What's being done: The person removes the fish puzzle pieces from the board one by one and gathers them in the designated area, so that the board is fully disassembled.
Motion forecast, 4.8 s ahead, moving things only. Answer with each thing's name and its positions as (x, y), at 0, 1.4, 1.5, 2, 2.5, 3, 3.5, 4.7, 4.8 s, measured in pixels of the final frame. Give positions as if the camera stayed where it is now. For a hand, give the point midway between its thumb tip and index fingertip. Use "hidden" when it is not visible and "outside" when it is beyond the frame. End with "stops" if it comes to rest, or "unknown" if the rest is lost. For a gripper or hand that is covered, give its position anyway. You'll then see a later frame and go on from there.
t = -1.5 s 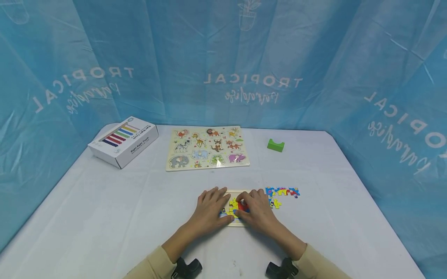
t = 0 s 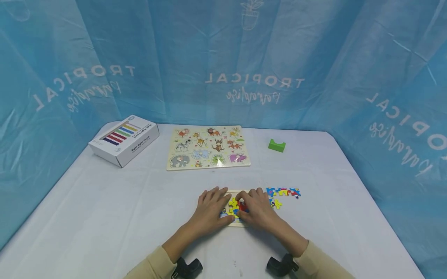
yellow center puzzle piece: (234, 205) (269, 198) (273, 199) (284, 202) stops
right hand: (232, 206) (266, 200) (272, 200) (284, 202) (285, 203) (282, 203) (259, 206) (243, 208) (243, 207)

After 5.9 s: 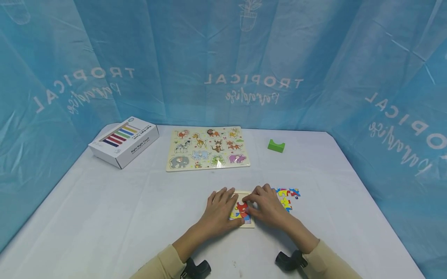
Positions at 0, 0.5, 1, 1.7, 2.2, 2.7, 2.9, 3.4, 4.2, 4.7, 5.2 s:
red fish-tail puzzle piece: (242, 208) (244, 205) (271, 200) (298, 203) stops
right hand: (239, 205) (243, 204) (269, 200) (297, 203) (297, 205) (295, 202) (283, 204) (242, 211) (223, 217) stops

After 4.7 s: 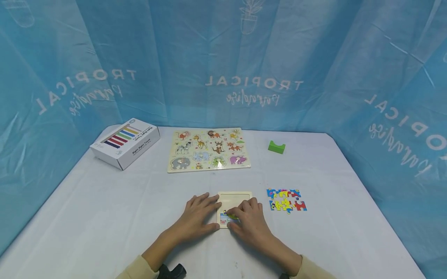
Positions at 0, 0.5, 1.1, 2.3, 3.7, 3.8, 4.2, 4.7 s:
blue corner puzzle piece with crab: (225, 218) (225, 218) (225, 218) (239, 212) (277, 219) stops
right hand: (223, 217) (223, 217) (223, 217) (237, 212) (275, 219) (275, 219) (275, 218) (262, 216)

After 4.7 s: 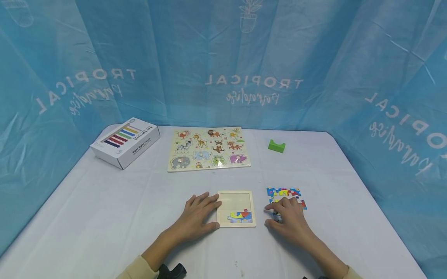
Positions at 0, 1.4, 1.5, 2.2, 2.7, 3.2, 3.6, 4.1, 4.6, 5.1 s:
right hand: (262, 215) (233, 216) stops

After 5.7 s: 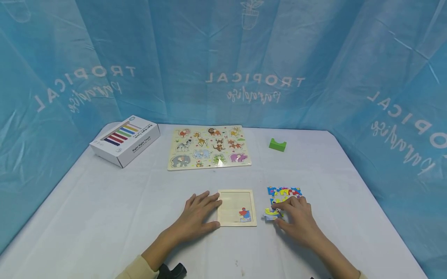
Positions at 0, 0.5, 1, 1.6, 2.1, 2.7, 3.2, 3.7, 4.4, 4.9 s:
yellow and blue edge puzzle piece: (272, 214) (290, 217) (293, 218) stops
red and blue corner puzzle piece: (245, 215) (245, 215) (245, 215) (245, 215) (245, 215) (245, 214) (243, 212) (243, 212) (248, 210) (278, 209)
right hand: (270, 213) (289, 216) (291, 217) (284, 216) (257, 216) (242, 214) (240, 211) (240, 211) (247, 210) (276, 211)

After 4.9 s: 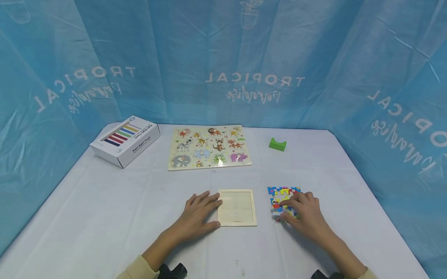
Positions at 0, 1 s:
red and blue corner puzzle piece: (278, 208) (307, 216)
right hand: (276, 210) (304, 217)

